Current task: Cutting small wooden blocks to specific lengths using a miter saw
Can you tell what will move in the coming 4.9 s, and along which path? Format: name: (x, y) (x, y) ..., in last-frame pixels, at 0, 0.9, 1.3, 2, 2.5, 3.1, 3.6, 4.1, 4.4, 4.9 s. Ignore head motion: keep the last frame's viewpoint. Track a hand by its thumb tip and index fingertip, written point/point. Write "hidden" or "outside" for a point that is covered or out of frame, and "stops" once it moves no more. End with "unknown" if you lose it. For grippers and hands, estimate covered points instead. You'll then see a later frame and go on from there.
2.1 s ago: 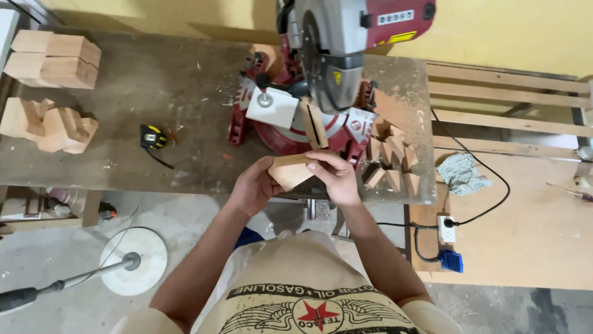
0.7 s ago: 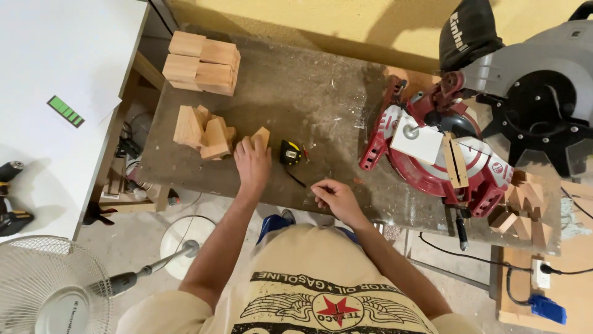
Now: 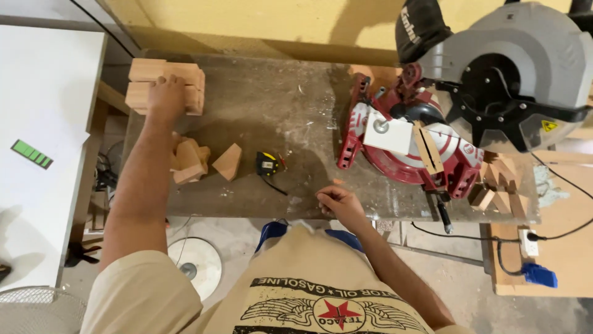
wooden block: (181, 73) (456, 182) (476, 192) (472, 190) (488, 190) (489, 189) (467, 176) (444, 190) (479, 171) (434, 145)
left hand: (187, 107)/(179, 83) (435, 189)/(431, 166) (468, 189)/(457, 182) (450, 201)/(449, 175) (446, 199)/(469, 165) (450, 189)/(468, 166) (446, 183)/(436, 165) (425, 160)/(421, 166) (435, 181)/(426, 160) (405, 164)/(401, 162)
right hand: (321, 196)/(318, 195) (453, 194)/(459, 179) (481, 205)/(468, 191) (461, 202)/(474, 180) (473, 199)/(491, 188) (471, 198)/(490, 182) (463, 190)/(472, 171) (449, 199)/(451, 181) (482, 181)/(477, 176) (432, 150)/(434, 148)

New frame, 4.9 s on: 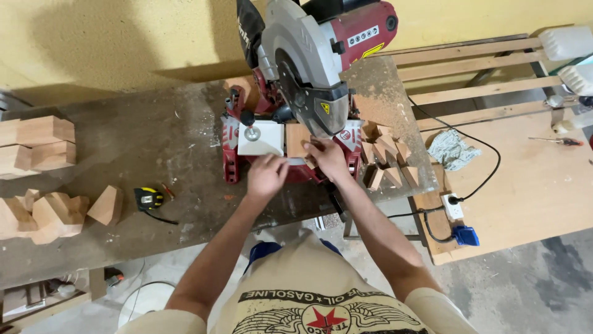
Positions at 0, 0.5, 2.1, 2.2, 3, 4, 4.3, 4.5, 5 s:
red and grey miter saw: (310, 70) (310, 70) (323, 80) (323, 83) (325, 111) (327, 117) (326, 118) (327, 119) (325, 124)
left hand: (290, 163)/(287, 162) (277, 158)/(275, 148) (302, 150)/(299, 150) (302, 151)/(299, 151) (299, 149)/(298, 147) stops
right hand: (301, 145)/(309, 142) (302, 153)/(308, 139) (364, 62)/(367, 30) (365, 73)/(365, 49) (373, 138)/(371, 112) (382, 145)/(386, 127) (378, 149)/(381, 129) (379, 150)/(383, 130) (374, 156)/(380, 138)

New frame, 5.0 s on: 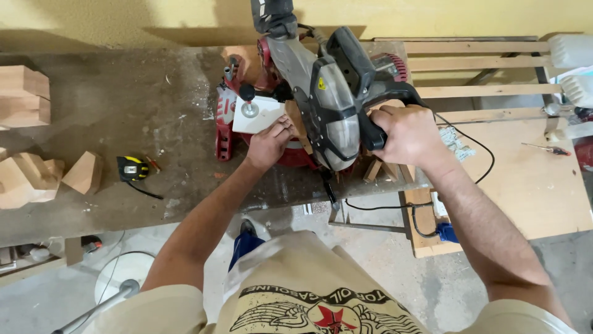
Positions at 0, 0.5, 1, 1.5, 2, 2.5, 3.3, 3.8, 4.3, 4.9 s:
wooden block: (294, 119) (293, 117) (294, 118) (295, 119) (293, 149) (290, 182) (264, 205) (70, 169) stops
wooden block: (24, 110) (24, 110) (24, 110) (24, 110) (24, 110) (24, 110) (24, 110) (24, 110) outside (84, 86)
red and grey miter saw: (324, 108) (322, 111) (326, 107) (327, 53) (316, 45) stops
small wooden wedge offcut: hidden hidden hidden (306, 115) (343, 134) (380, 161) hidden hidden hidden hidden
left hand: (294, 132)/(293, 127) (294, 131)/(293, 127) (294, 131)/(292, 128) (294, 134)/(293, 133) (296, 167)/(283, 154) (264, 183)/(281, 178) (241, 202)/(254, 188) (96, 181)/(71, 174) (28, 101)/(21, 93) (103, 110)/(105, 73)
right hand: (371, 147)/(380, 128) (367, 151)/(373, 133) (373, 142)/(373, 116) (402, 18)/outside (328, 135)/(332, 127) (372, 156)/(375, 157) (269, 183)/(266, 186) (180, 194)/(177, 190) (162, 187)/(163, 185) (205, 181)/(211, 185)

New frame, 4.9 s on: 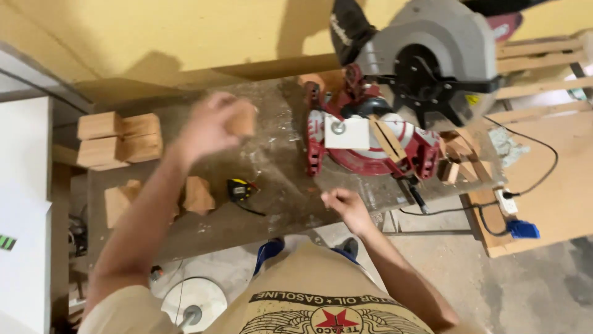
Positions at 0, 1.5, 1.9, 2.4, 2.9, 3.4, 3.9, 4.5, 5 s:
wooden block: (240, 120) (474, 180) (446, 175) (463, 183) (432, 182) (384, 183) (373, 182) (371, 180) (389, 176)
left hand: (238, 140)/(245, 108) (435, 186)/(446, 169) (427, 184)/(412, 151) (427, 189)/(436, 169) (409, 184)/(394, 175) (366, 183)/(359, 182) (353, 185)/(350, 183) (350, 184)/(348, 183) (371, 176)/(363, 175)
right hand: (323, 194)/(325, 197) (450, 185)/(465, 170) (425, 193)/(435, 168) (429, 185)/(440, 163) (425, 190)/(419, 181) (381, 133)/(372, 118) (385, 159)/(379, 155) (381, 152)/(375, 145) (409, 164)/(407, 158)

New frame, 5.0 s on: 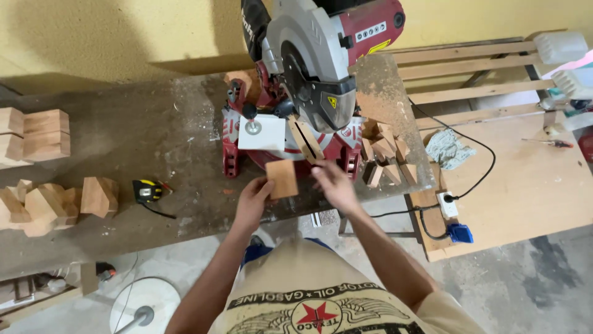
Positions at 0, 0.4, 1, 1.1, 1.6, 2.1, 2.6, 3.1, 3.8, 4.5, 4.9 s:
wooden block: (282, 179) (300, 135) (294, 132) (299, 134) (289, 169) (284, 188) (300, 143) (295, 131) stops
red and grey miter saw: (315, 69) (315, 69) (315, 69) (315, 69) (315, 69) (315, 69) (315, 69) (315, 69) (315, 69) (315, 69) (318, 84)
left hand: (273, 179)/(271, 177) (280, 157)/(274, 143) (275, 155)/(274, 147) (277, 159)/(277, 154) (283, 158)/(283, 166) (276, 187)/(276, 187) (292, 160)/(280, 152) (276, 158)/(273, 144) (291, 150)/(292, 138) (295, 147)/(293, 143) (296, 147)/(293, 143)
right hand: (316, 166)/(318, 160) (303, 136)/(308, 141) (287, 154)/(294, 120) (290, 159)/(297, 127) (295, 159)/(298, 153) (295, 141)/(295, 137) (300, 163)/(300, 132) (296, 149)/(303, 130) (300, 148)/(308, 133) (372, 20)/(358, 6) (369, 80)/(374, 66)

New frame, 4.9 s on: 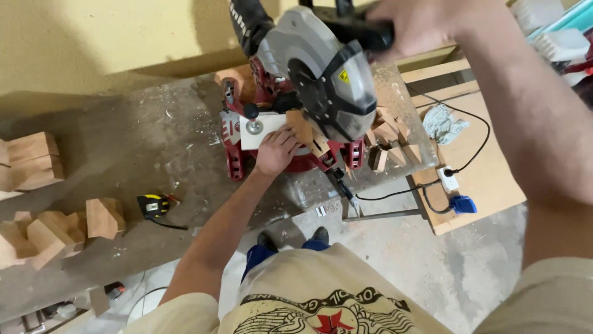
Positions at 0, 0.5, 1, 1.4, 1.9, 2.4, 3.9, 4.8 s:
red and grey miter saw: (324, 76) (332, 103) (329, 103) (328, 97) (330, 101) (329, 105) (326, 117) (322, 62)
left hand: (300, 142)/(297, 138) (302, 141)/(296, 139) (302, 144)/(301, 134) (301, 144)/(299, 135) (301, 144)/(298, 137) (303, 142)/(300, 133) (303, 139)/(300, 133) (318, 148)/(298, 137)
right hand: (379, 67)/(382, 52) (380, 128)/(388, 107) (376, 126)/(386, 108) (381, 102)/(372, 85) (383, 110)/(392, 97) (381, 123)/(388, 105) (369, 145)/(375, 130) (393, 21)/outside

